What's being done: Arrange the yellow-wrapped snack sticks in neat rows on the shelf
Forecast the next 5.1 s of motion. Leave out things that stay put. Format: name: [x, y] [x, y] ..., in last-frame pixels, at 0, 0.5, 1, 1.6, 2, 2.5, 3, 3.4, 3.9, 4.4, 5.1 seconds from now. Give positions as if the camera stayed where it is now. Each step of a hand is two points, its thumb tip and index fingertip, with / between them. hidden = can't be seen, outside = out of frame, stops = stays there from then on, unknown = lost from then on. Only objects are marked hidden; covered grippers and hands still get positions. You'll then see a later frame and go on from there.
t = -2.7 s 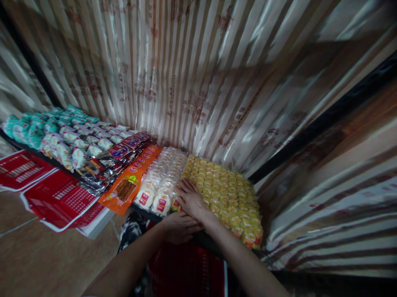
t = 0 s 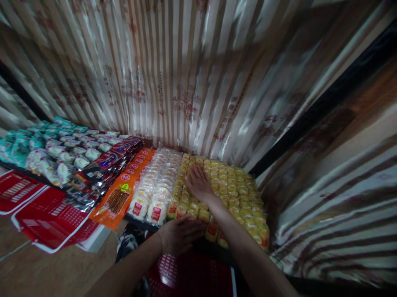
left hand: [192, 246]/[204, 234] [191, 248]/[204, 235] [188, 245]/[200, 234] [189, 247]/[200, 235] [184, 248]/[194, 237] [184, 246]/[194, 234] [182, 248]/[191, 235] [158, 233]/[165, 218] [166, 220]/[173, 207] [171, 205]/[177, 198] [170, 203]/[175, 203]
right hand: [187, 177]/[191, 169] [220, 260]/[214, 243] [215, 253]/[210, 236] [215, 256]/[212, 235] [215, 257]/[212, 237] [218, 252]/[221, 234] [194, 248]/[195, 230] [178, 234]/[178, 217] [179, 227]/[184, 213] [179, 214]/[187, 200] [180, 214]/[187, 201]

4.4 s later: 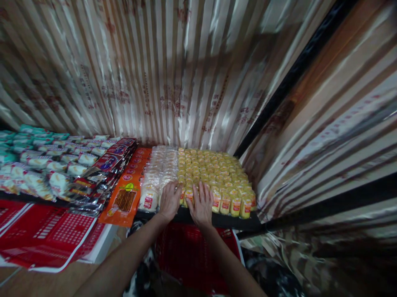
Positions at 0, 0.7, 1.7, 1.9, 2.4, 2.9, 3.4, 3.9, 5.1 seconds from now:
left hand: [180, 192]/[184, 185] [180, 190]/[183, 190] [182, 196]/[185, 186] [183, 193]/[184, 184] [191, 192]/[187, 181] [192, 188]/[189, 179] [192, 176]/[186, 169] [194, 174]/[188, 167] [194, 164]/[187, 158]

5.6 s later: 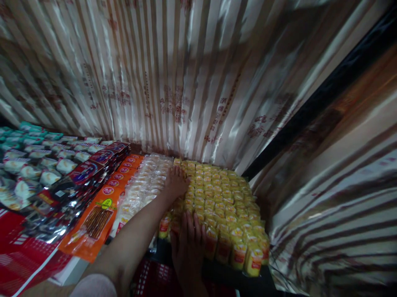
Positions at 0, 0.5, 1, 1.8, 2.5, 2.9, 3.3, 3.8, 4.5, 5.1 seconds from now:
left hand: [189, 178]/[181, 170] [188, 172]/[181, 164] [188, 168]/[182, 162] [198, 173]/[195, 165] [163, 261]/[166, 243] [164, 285]/[166, 268] [183, 273]/[185, 259] [187, 258]/[190, 247] [179, 256]/[182, 239] [179, 263]/[182, 245]
right hand: [175, 232]/[183, 215] [173, 232]/[184, 215] [173, 232]/[183, 215] [175, 232]/[185, 214] [174, 234]/[184, 217] [173, 234]/[183, 216] [195, 257]/[194, 237] [220, 272]/[215, 253] [245, 270]/[263, 255] [250, 261]/[270, 247]

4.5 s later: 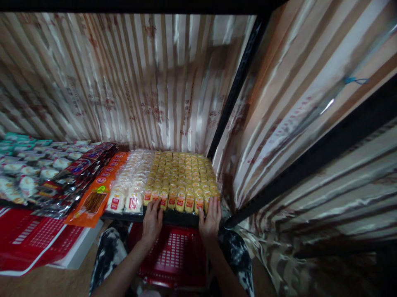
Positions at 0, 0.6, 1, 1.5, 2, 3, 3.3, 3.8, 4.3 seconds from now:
left hand: [159, 209]/[161, 200] [159, 214]/[161, 203] [158, 213]/[161, 202] [166, 208]/[160, 194] [166, 213]/[165, 197] [138, 221]/[139, 206] [137, 221]/[139, 206] [134, 223]/[136, 209] [130, 219]/[134, 208]
right hand: [202, 209]/[212, 198] [205, 204]/[218, 194] [197, 202]/[215, 194] unknown

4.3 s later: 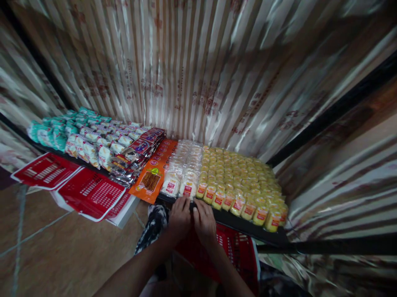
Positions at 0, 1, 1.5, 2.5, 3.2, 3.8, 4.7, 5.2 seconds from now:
left hand: [187, 210]/[189, 199] [177, 200]/[177, 188] [178, 203]/[180, 193] [179, 210]/[183, 200] [191, 215]/[195, 203] [193, 216]/[195, 203] [195, 221]/[195, 202] [192, 221]/[195, 202]
right hand: [196, 210]/[193, 200] [187, 199]/[186, 192] [186, 204]/[185, 192] [218, 211]/[217, 201] stops

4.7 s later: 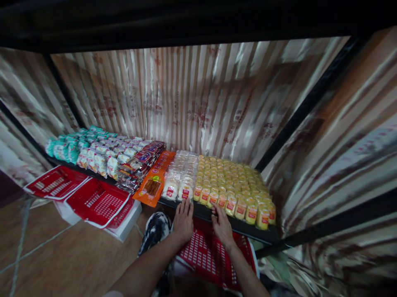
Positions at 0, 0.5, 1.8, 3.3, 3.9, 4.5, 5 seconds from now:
left hand: [193, 222]/[192, 204] [190, 221]/[193, 204] [167, 236]/[175, 223] [11, 291]/[44, 274] outside [44, 176]/[55, 176] [82, 171]/[93, 163]
right hand: [214, 215]/[211, 204] [213, 214]/[212, 203] [179, 225]/[182, 219] [38, 259]/[61, 253] unknown

